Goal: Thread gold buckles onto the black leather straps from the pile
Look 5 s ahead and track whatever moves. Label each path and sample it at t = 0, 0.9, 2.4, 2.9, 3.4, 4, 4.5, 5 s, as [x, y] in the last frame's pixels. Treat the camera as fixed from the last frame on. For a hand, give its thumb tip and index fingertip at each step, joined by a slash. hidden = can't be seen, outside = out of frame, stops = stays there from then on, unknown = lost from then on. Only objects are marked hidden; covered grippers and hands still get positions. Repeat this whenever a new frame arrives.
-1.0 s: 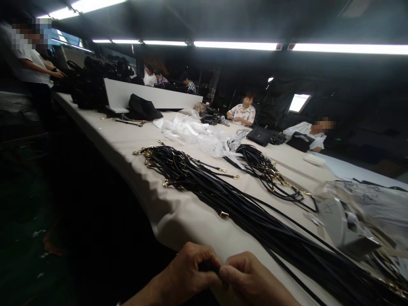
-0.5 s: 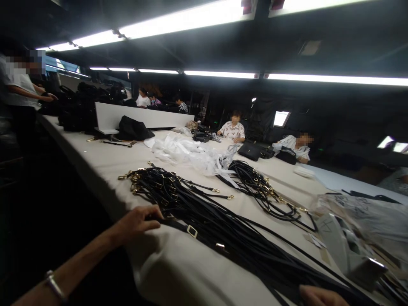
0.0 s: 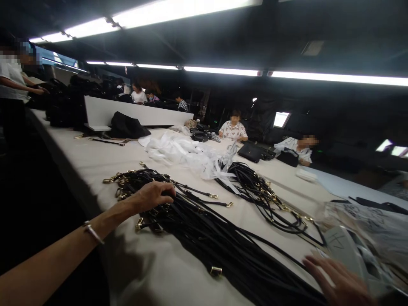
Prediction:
long plain black leather strap: hidden hidden [256, 270] [241, 290] [274, 270] [251, 235] [250, 238] [254, 264]
short black strap with gold buckle and clasp: [212, 202] [212, 202] [212, 202] [212, 202] [212, 202] [212, 202] [212, 199] [220, 218]
left hand: [172, 199]/[173, 197] [165, 197]/[166, 199] [193, 197]/[198, 202] [137, 188]/[137, 188] [220, 235]/[222, 248] [206, 197]/[204, 197] [198, 193]/[197, 191] [231, 225]/[223, 216]
right hand: [289, 251]/[287, 248] [191, 233]/[186, 236] outside unknown

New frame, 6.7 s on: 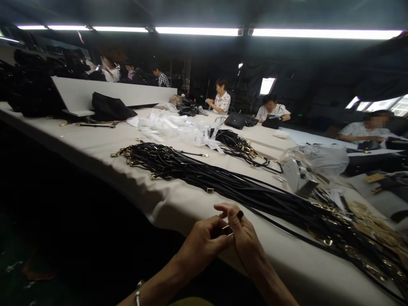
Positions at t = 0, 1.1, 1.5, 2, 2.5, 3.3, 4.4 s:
long plain black leather strap: [235, 223] [239, 225] [241, 226] [241, 229] [220, 221] [223, 223] [212, 230]
short black strap with gold buckle and clasp: [221, 230] [222, 237] [221, 235] [221, 236] [216, 228] [206, 226] [202, 232]
left hand: [234, 236]/[236, 231] [228, 231]/[228, 239] [229, 233]/[230, 229] [227, 235]/[229, 225] [227, 235]/[227, 210] [216, 232]/[214, 225] [212, 235]/[209, 228]
right hand: [232, 206]/[218, 206] [238, 218]/[238, 225] [240, 222]/[237, 226] [236, 232]/[231, 231] [225, 216]/[224, 214] [226, 215]/[234, 229] [213, 223]/[217, 235]

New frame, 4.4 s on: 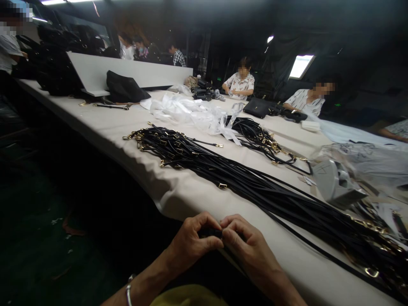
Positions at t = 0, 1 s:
long plain black leather strap: [223, 236] [233, 243]
short black strap with gold buckle and clasp: [210, 233] [205, 241]
left hand: [223, 242]/[220, 233] [207, 235]/[204, 241]
right hand: [225, 230]/[229, 243] [226, 245]/[226, 238]

